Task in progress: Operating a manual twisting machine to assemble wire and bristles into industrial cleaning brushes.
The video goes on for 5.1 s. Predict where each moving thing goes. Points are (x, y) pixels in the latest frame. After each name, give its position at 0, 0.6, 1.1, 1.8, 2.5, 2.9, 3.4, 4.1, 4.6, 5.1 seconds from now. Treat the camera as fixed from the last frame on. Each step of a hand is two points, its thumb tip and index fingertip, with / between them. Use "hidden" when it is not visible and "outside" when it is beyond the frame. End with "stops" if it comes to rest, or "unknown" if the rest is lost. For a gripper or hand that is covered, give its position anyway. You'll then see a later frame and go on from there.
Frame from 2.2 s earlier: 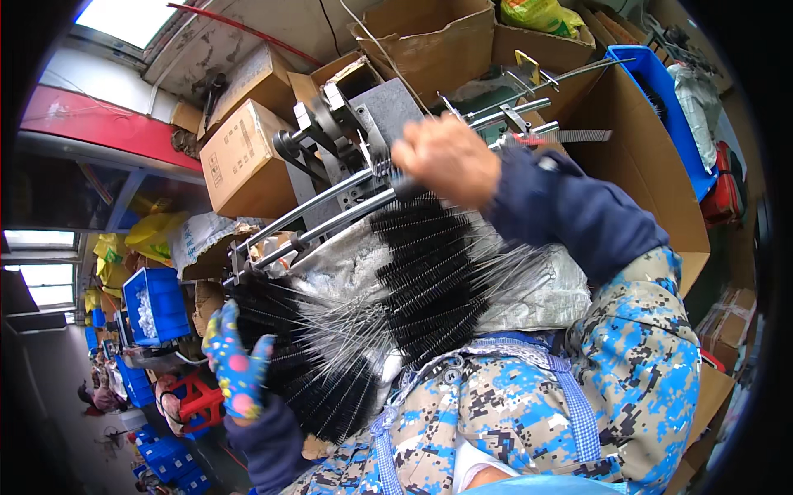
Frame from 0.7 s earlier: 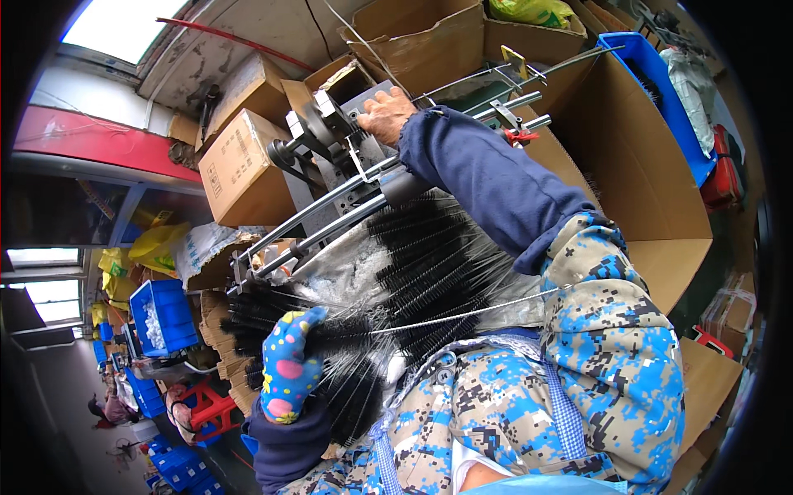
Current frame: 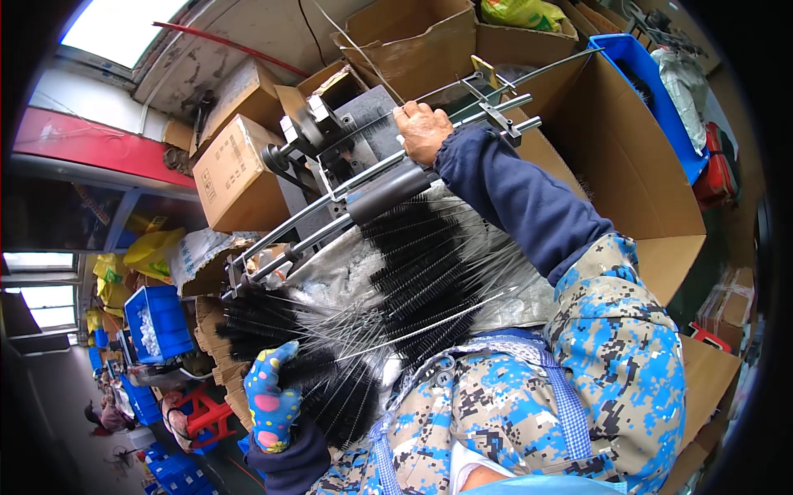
sliding machine carriage with grey cylinder: (389, 194) (337, 221) (407, 178) (407, 178) (407, 178) (407, 178) (402, 184) (321, 228) (415, 174) (415, 174)
black bristle wire brush: (388, 114) (335, 143) (406, 107) (427, 221) hidden hidden hidden hidden hidden hidden
black bristle wire brush: (337, 360) (336, 366) (309, 315) (423, 253) (413, 120) (399, 108) (396, 110) (326, 147) (400, 108) (437, 217)
black bristle wire brush: hidden hidden hidden hidden (265, 373) (300, 378) (302, 368) (313, 386) (312, 358) (256, 308)
left hand: (288, 381)/(295, 348) (286, 385)/(289, 356) (271, 354)/(263, 317) (329, 360)/(313, 318) (255, 395)/(260, 373) (290, 387)/(288, 348) (288, 375)/(294, 354) (294, 401)/(291, 363) (288, 377)/(287, 353) (249, 353)/(238, 331)
right hand: (402, 139)/(399, 113) (364, 161)/(358, 143) (447, 91)/(439, 84) (382, 268)/(365, 249) (374, 138)/(370, 133) (368, 127)/(364, 127) (414, 133)/(410, 105) (350, 167)/(345, 147) (434, 101)/(433, 87) (483, 194)/(462, 177)

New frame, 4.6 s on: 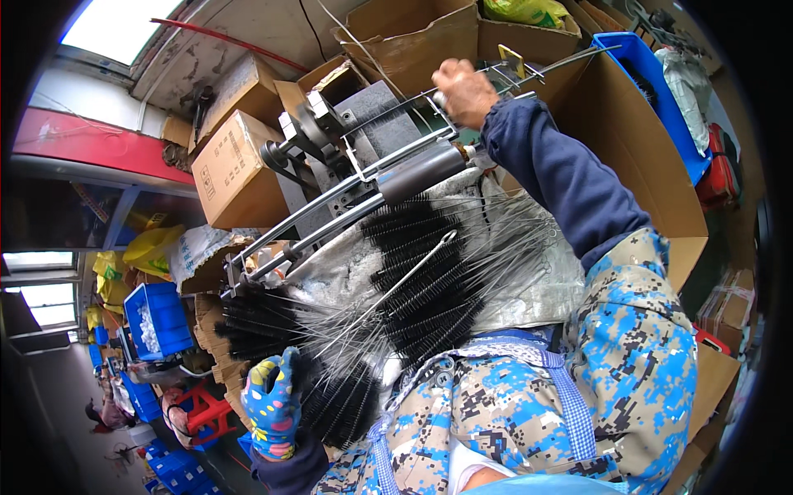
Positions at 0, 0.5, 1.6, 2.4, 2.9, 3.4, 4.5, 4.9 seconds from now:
sliding machine carriage with grey cylinder: (420, 172) (420, 172) (420, 172) (414, 176) (367, 201) (387, 190) (404, 181) (404, 181)
black bristle wire brush: (404, 104) (441, 215) (437, 225) hidden hidden hidden hidden hidden
black bristle wire brush: (313, 358) (257, 308) (410, 112) (402, 102) (362, 123) (384, 112) hidden hidden
black bristle wire brush: hidden hidden (316, 376) (265, 378) (292, 385) (302, 366) (454, 188) (418, 115)
left hand: (289, 377)/(289, 353) (250, 353)/(239, 332) (321, 412)/(315, 397) (212, 410)/(215, 396) (246, 417)/(250, 393) (265, 403)/(265, 372) (283, 352)/(251, 319) (256, 347)/(232, 328)
right hand: (439, 98)/(438, 84) (488, 193)/(467, 177) (376, 132)/(371, 127) (426, 123)/(424, 94) (381, 143)/(380, 120) (409, 131)/(405, 116) (400, 203)/(390, 187) (384, 131)/(378, 128)

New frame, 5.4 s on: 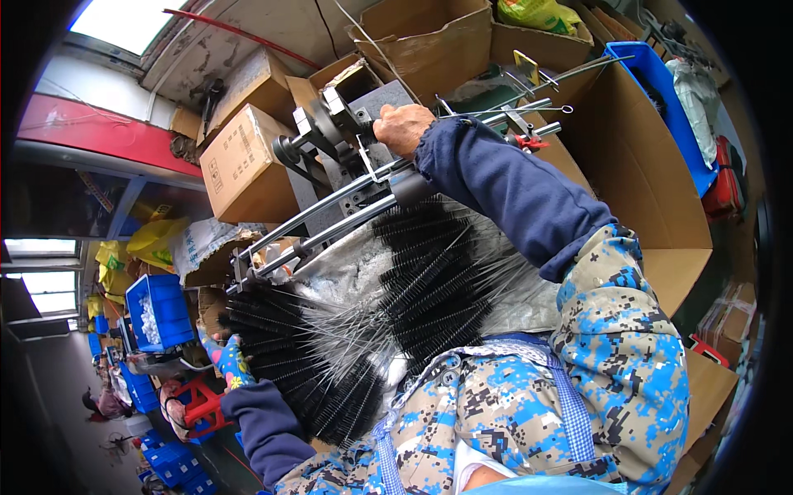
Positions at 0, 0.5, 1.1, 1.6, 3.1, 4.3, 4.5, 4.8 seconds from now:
sliding machine carriage with grey cylinder: (413, 184) (413, 184) (431, 174) (429, 174) (418, 178) stops
black bristle wire brush: (428, 119) (411, 110) (419, 100) (417, 103) (417, 101) hidden hidden hidden
black bristle wire brush: hidden hidden (289, 340) (289, 342) (299, 344) (429, 117) stops
left hand: (238, 341)/(205, 326) (234, 349)/(205, 340) (238, 345)/(223, 334) (240, 349)/(218, 335) (212, 347)/(187, 320) unknown
right hand: (390, 132)/(388, 131) (421, 107)/(415, 95) (447, 122)/(445, 92) (441, 123)/(440, 98) (463, 84)/(460, 77) (396, 130)/(395, 127) stops

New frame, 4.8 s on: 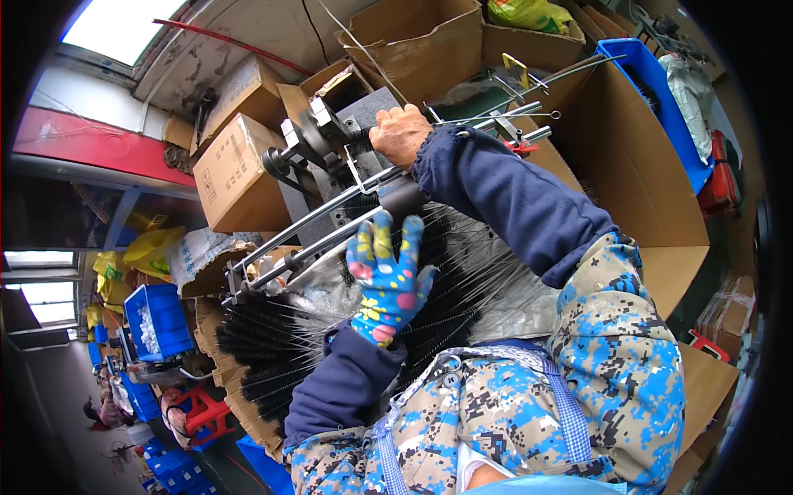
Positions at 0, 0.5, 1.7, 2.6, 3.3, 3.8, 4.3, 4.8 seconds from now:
sliding machine carriage with grey cylinder: (403, 196) (403, 196) (403, 196) (373, 212) (419, 184) (404, 194) stops
black bristle wire brush: (421, 129) (421, 130) (407, 110) (370, 129) (405, 113) (454, 127) hidden hidden
black bristle wire brush: hidden hidden hidden hidden (274, 358) (286, 359) (323, 379) (418, 123)
left hand: (428, 273)/(417, 221) (429, 269)/(409, 215) (429, 271)/(413, 216) (236, 339)/(210, 330) (207, 355)/(186, 339) (218, 360)/(198, 351) (246, 403)/(168, 326) (246, 303)/(204, 273)
right hand: (385, 141)/(383, 137) (387, 139)/(385, 136) (379, 129)/(375, 131) (390, 153)/(389, 123) (437, 124)/(435, 107) (534, 139)/(522, 133) (343, 403)/(266, 315) (385, 138)/(383, 135)

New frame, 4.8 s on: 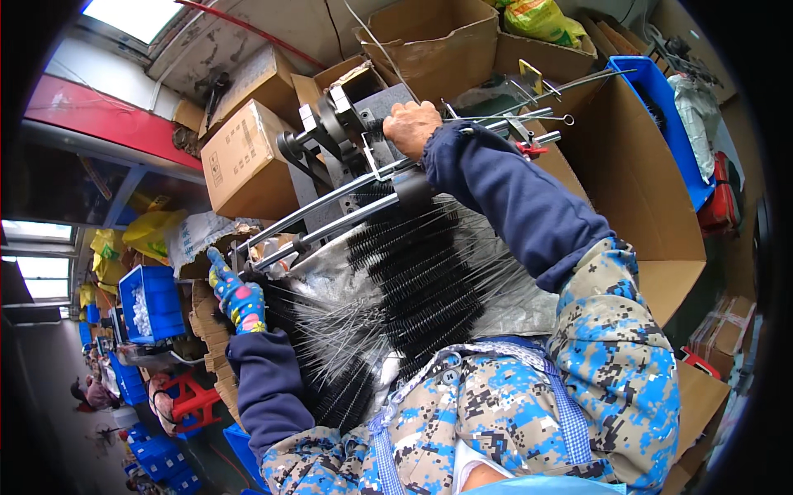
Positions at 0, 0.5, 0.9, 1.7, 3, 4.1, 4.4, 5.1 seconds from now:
sliding machine carriage with grey cylinder: (415, 187) (415, 187) (415, 187) (415, 187) (430, 180) stops
black bristle wire brush: (432, 121) (435, 128) (431, 124) (413, 111) (428, 107) hidden hidden hidden
black bristle wire brush: hidden hidden (249, 348) (272, 352) (302, 339) (440, 121) stops
left hand: (246, 286)/(207, 252) (196, 316)/(175, 281) (156, 338)/(126, 306) (161, 331)/(134, 304) (196, 302)/(174, 273) (251, 295)/(204, 269) (228, 306)/(190, 289) (181, 323)/(153, 308)
right hand: (400, 132)/(398, 130) (399, 135)/(398, 131) (391, 132)/(390, 129) (429, 136)/(429, 109) (469, 96)/(464, 94) (413, 132)/(406, 128) stops

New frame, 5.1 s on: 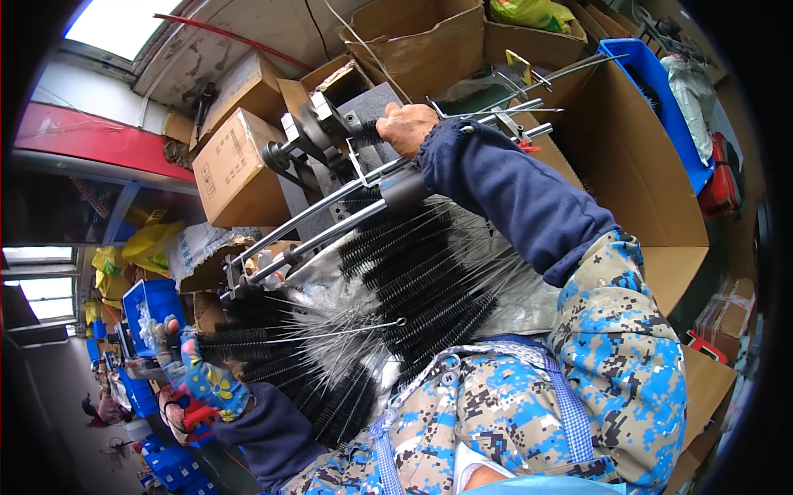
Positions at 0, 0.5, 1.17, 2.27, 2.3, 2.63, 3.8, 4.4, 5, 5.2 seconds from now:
sliding machine carriage with grey cylinder: (404, 188) (404, 188) (404, 188) (378, 206) (372, 209) (325, 232) (409, 185) stops
black bristle wire brush: (425, 123) (417, 111) (417, 107) (378, 121) (372, 125) (328, 149) hidden hidden hidden hidden
black bristle wire brush: (270, 342) (307, 339) (366, 297) (286, 350) (286, 351) (294, 349) (437, 218) (426, 118) stops
black bristle wire brush: hidden hidden hidden hidden hidden hidden hidden hidden (271, 339) (258, 348)
left hand: (185, 337)/(157, 324) (219, 320)/(192, 301) (290, 234)/(273, 201) (198, 334)/(184, 313) (196, 337)/(182, 315) (195, 336)/(179, 313) (284, 312)/(233, 272) (232, 325)/(208, 320) (193, 344)/(164, 329) (171, 360)/(139, 347)
right hand: (397, 133)/(392, 130) (387, 122)/(384, 122) (384, 125)/(378, 125) (391, 146)/(392, 118) (387, 147)/(388, 120) (359, 168)/(353, 148) (417, 238)/(395, 225) (404, 130)/(397, 126) stops

